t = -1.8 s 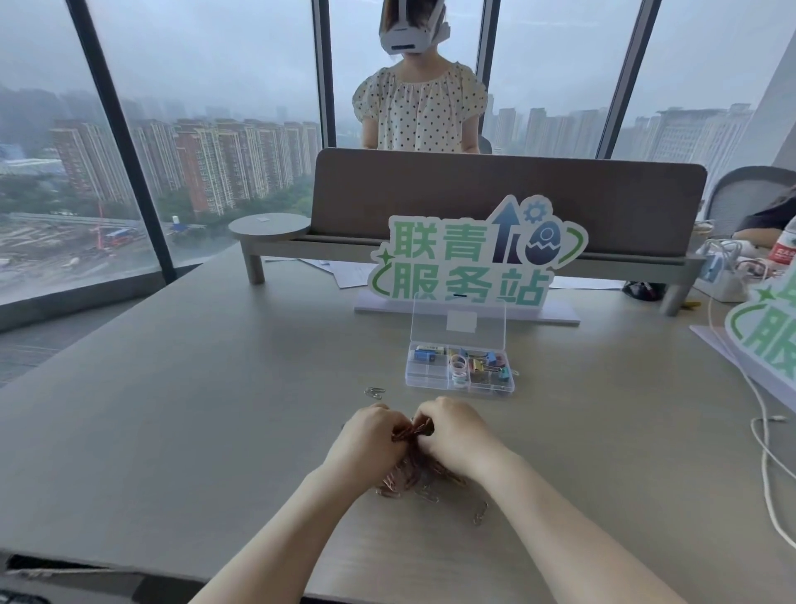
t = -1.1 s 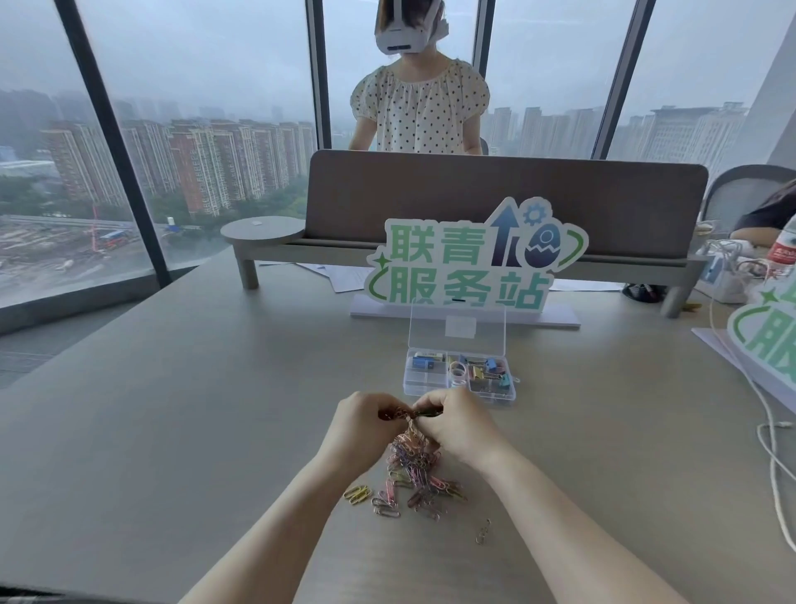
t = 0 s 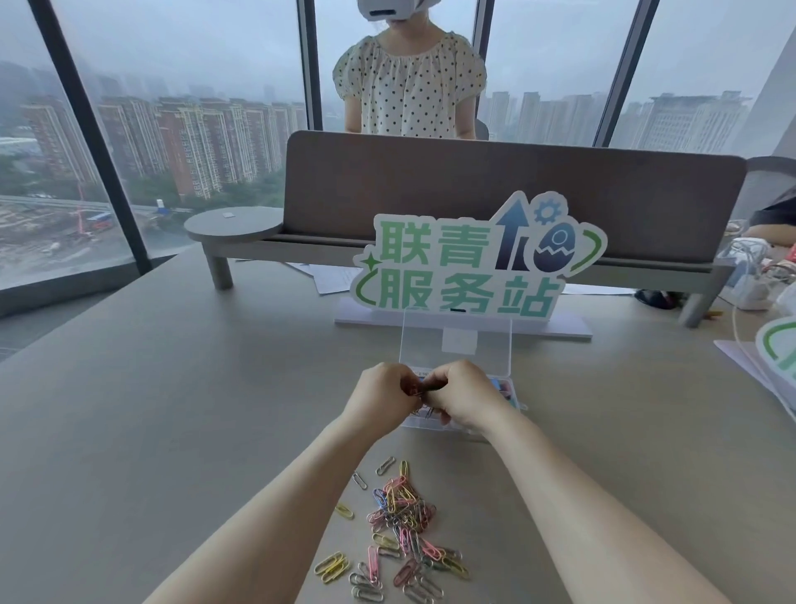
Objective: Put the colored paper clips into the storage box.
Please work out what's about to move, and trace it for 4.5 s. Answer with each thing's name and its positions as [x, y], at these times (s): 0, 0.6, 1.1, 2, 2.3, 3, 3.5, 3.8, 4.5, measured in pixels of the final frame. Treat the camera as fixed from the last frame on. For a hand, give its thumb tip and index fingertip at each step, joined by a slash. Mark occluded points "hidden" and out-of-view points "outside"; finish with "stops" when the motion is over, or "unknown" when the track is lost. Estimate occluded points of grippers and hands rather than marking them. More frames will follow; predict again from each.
bunch of colored paper clips: [422, 394] [422, 401] [415, 411] stops
bunch of colored paper clips: [402, 504] [402, 504] [402, 504] [398, 498] [400, 500] [393, 485] [395, 483] [402, 456] [421, 367]
left hand: [413, 400]/[420, 389] [406, 392]/[422, 381] [366, 401]/[395, 392] [362, 500]/[399, 484] [386, 543]/[371, 462] [373, 519]/[377, 518] [375, 520]/[374, 526] [386, 484]/[389, 488] [413, 377]/[416, 377]
right hand: [427, 397]/[420, 402] [429, 391]/[414, 396] [454, 391]/[425, 390] [436, 508]/[389, 482] [391, 579]/[404, 472] [404, 520]/[397, 504] [408, 521]/[398, 513] [411, 489]/[402, 482] [431, 378]/[425, 377]

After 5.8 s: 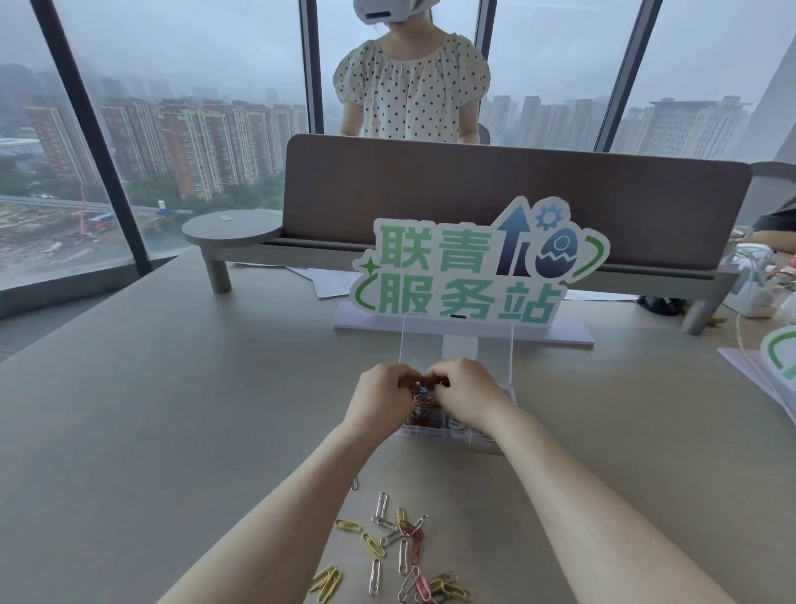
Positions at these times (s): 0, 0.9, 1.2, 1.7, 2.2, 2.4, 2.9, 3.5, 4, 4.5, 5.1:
bunch of colored paper clips: [399, 550] [399, 550] [399, 550] [409, 546] [408, 557] [406, 554] [401, 553] [402, 539] [410, 539] [407, 535] [412, 480]
left hand: [395, 392]/[423, 378] [349, 414]/[387, 399] [348, 457]/[377, 438] [348, 519]/[395, 503] [338, 572]/[351, 502] [333, 576]/[350, 516] [381, 584]/[372, 508] [398, 572]/[402, 539] [408, 585]/[408, 531] [396, 558]/[397, 551] [403, 494]/[406, 496]
right hand: [441, 388]/[420, 390] [451, 417]/[421, 420] [433, 472]/[394, 451] [445, 536]/[386, 522] outside/[430, 531] outside/[425, 535] outside/[403, 512] [409, 555]/[402, 536] [413, 572]/[413, 530] [422, 567]/[419, 557] [418, 493]/[417, 496]

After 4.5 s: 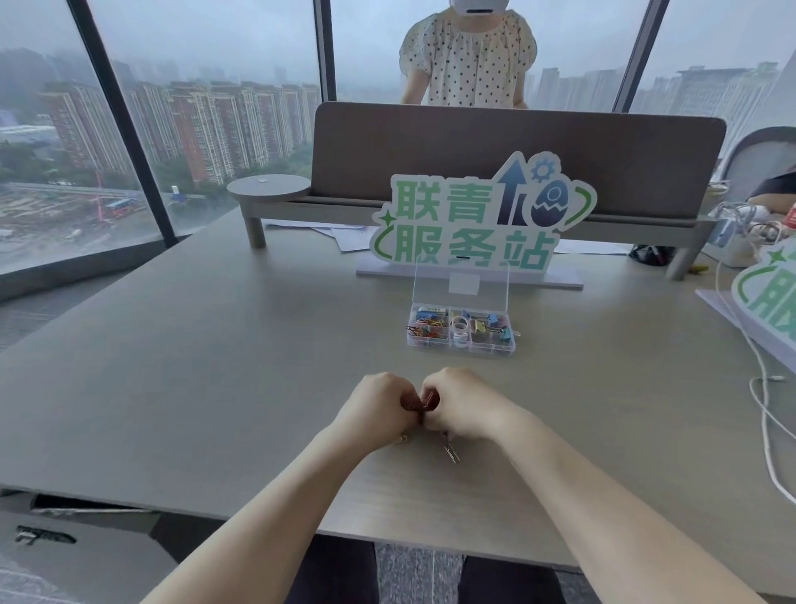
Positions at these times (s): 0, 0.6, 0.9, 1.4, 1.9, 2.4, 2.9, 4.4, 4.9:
bunch of colored paper clips: [420, 403] [424, 365] [432, 312] [434, 307] [432, 313] [433, 319] [433, 326] stops
left hand: [412, 414]/[413, 412] [417, 373]/[419, 374] [426, 315]/[425, 317] [430, 310]/[428, 311] [429, 321]/[428, 317] [418, 320]/[435, 314] [410, 321]/[430, 316] [398, 405]/[421, 405] [402, 421]/[406, 414]
right hand: [431, 420]/[429, 415] [429, 373]/[428, 375] [432, 318]/[435, 319] [438, 311]/[435, 311] [436, 314]/[434, 315] [451, 311]/[427, 314] [445, 312]/[420, 310] [427, 420]/[424, 406] [421, 414]/[412, 409]

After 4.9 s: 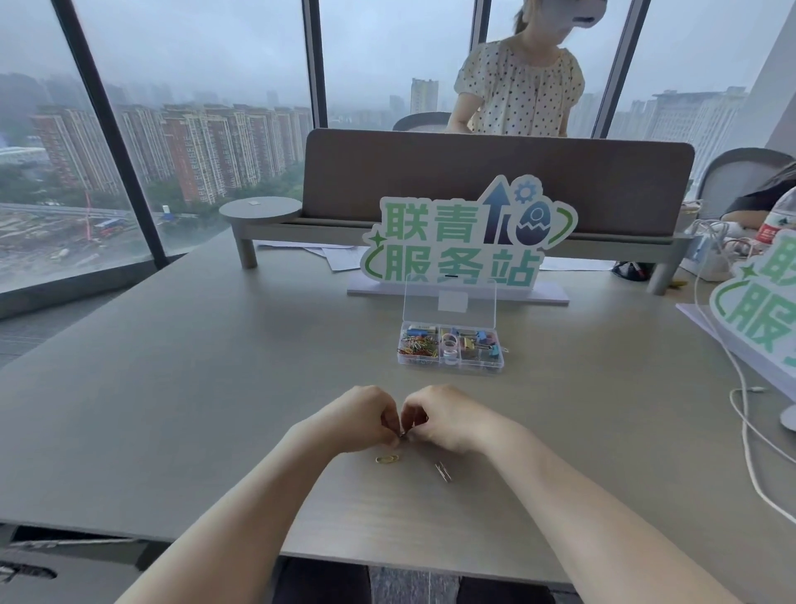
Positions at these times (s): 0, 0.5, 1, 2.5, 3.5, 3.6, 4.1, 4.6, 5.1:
few colored paper clips: [397, 437] [391, 440] [389, 454] [395, 456] [397, 371] [396, 372] [407, 346] [418, 344] [416, 341]
few red and silver paper clips: [408, 435] [411, 437] [432, 456] [419, 440] [401, 427] [399, 426] [426, 343] stops
left hand: [394, 440]/[397, 433] [392, 439]/[392, 439] [389, 455]/[386, 453] [385, 462]/[383, 469] [386, 374]/[386, 377] [386, 373]/[386, 376] [399, 350]/[400, 353] [411, 345]/[411, 346] [421, 346]/[417, 341]
right hand: [412, 432]/[403, 428] [414, 429]/[416, 430] [438, 446]/[427, 446] [430, 446]/[421, 441] [412, 417]/[402, 421] [412, 416]/[403, 420] [432, 343]/[428, 350] [432, 342]/[426, 346] [434, 346]/[422, 341]

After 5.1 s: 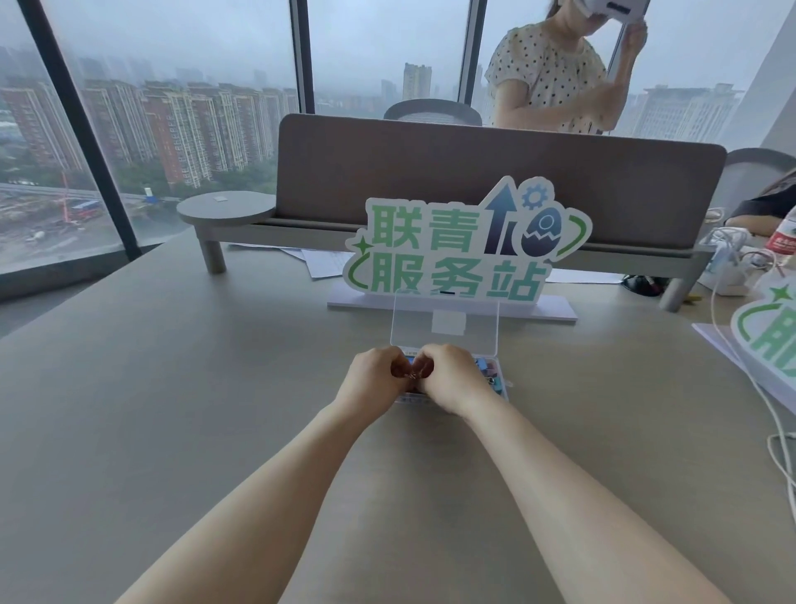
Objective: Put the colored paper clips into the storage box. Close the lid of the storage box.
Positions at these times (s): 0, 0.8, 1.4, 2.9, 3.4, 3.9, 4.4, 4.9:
clear plastic storage box: [446, 375] [446, 375] [445, 375] [434, 410] stops
left hand: [411, 382]/[406, 376] [367, 361]/[384, 343] [388, 349]/[386, 324] [351, 433]/[378, 398] [369, 427]/[374, 413] [369, 433]/[371, 422] [371, 434]/[373, 426] [374, 438]/[387, 430]
right hand: [427, 381]/[412, 374] [503, 354]/[482, 343] [503, 351]/[504, 329] [491, 402]/[486, 388] [491, 419]/[483, 402] [487, 427]/[481, 410] [487, 430]/[479, 417] [460, 421]/[467, 429]

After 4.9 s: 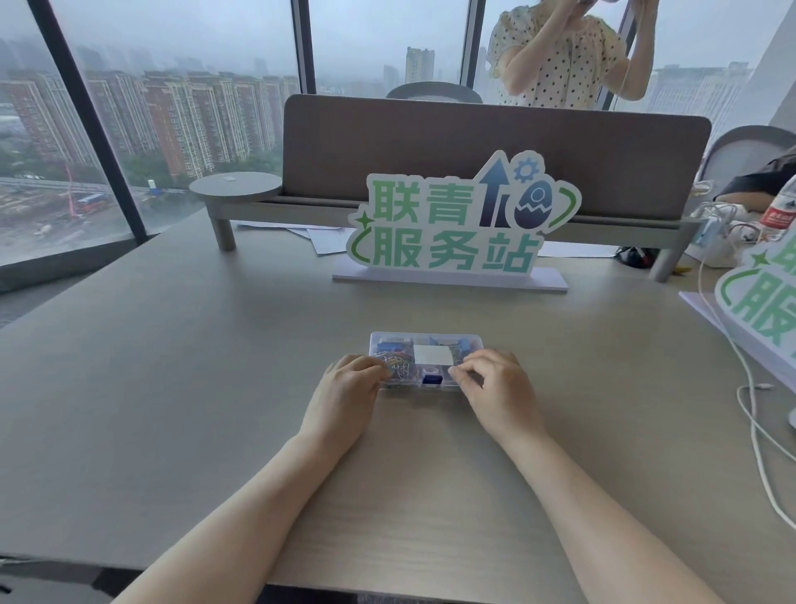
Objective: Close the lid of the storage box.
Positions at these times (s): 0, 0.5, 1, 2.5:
left hand: [376, 387]/[388, 380] [388, 384]/[406, 378] [421, 397]/[401, 389] [414, 393]/[409, 386]
right hand: [454, 372]/[460, 379] [435, 390]/[456, 376] stops

